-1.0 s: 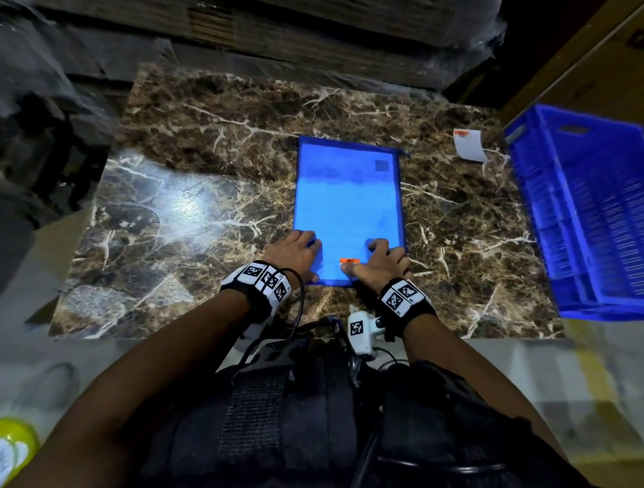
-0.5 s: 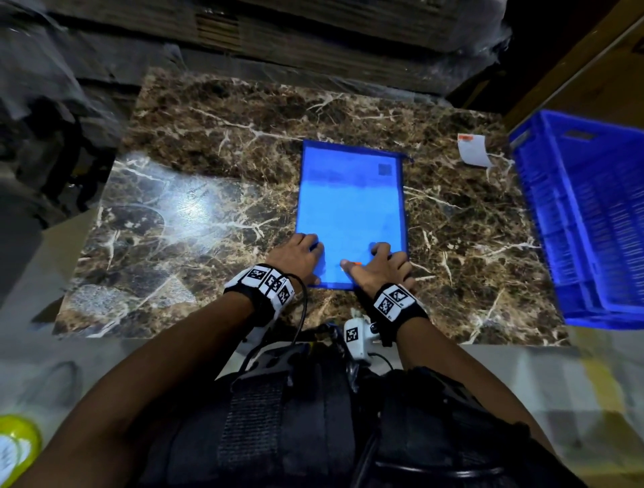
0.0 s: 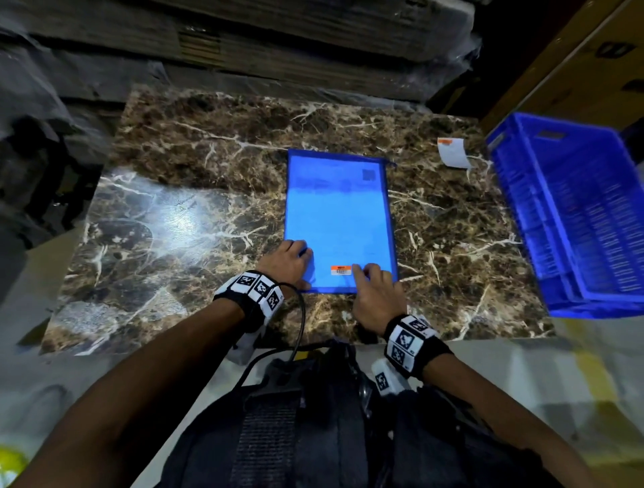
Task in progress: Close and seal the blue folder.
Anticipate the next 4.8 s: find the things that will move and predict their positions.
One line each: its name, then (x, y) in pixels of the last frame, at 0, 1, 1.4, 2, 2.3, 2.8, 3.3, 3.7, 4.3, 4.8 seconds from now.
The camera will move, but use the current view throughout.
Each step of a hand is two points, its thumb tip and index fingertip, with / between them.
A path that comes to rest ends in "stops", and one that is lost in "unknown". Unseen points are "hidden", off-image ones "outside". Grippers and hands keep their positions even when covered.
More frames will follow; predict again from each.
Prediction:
blue plastic folder: (338, 219) (338, 219) (338, 219) (338, 219) (338, 219) (338, 219) (338, 219) (337, 223) (346, 230) (393, 217)
left hand: (311, 284)/(309, 245) (311, 285)/(309, 247) (311, 285)/(309, 247) (312, 283)/(311, 245) (312, 284)/(310, 247) (312, 283)/(311, 246) (312, 281)/(311, 244) (306, 242)/(296, 228) (309, 245)/(303, 239) (348, 234)/(344, 201)
right hand: (357, 294)/(356, 264) (352, 297)/(350, 266) (347, 297)/(345, 272) (342, 297)/(337, 264) (342, 294)/(336, 262) (346, 297)/(345, 266) (353, 295)/(353, 269) (383, 263)/(397, 248) (395, 255)/(398, 247) (445, 271)/(447, 225)

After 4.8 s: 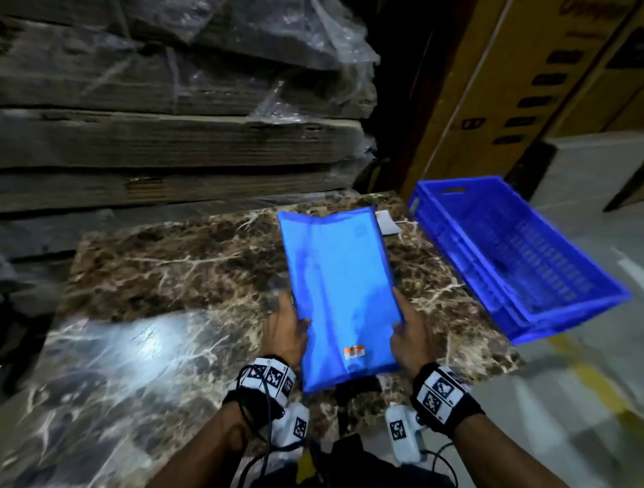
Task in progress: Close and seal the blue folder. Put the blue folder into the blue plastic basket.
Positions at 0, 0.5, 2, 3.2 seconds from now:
blue plastic folder: (342, 295) (457, 263) (476, 254) (468, 258)
left hand: (305, 323)/(294, 293) (420, 276)/(412, 232) (492, 251)/(467, 241) (420, 277)/(401, 263)
right hand: (402, 333)/(389, 290) (516, 305)/(518, 266) (519, 256)/(506, 242) (485, 290)/(463, 272)

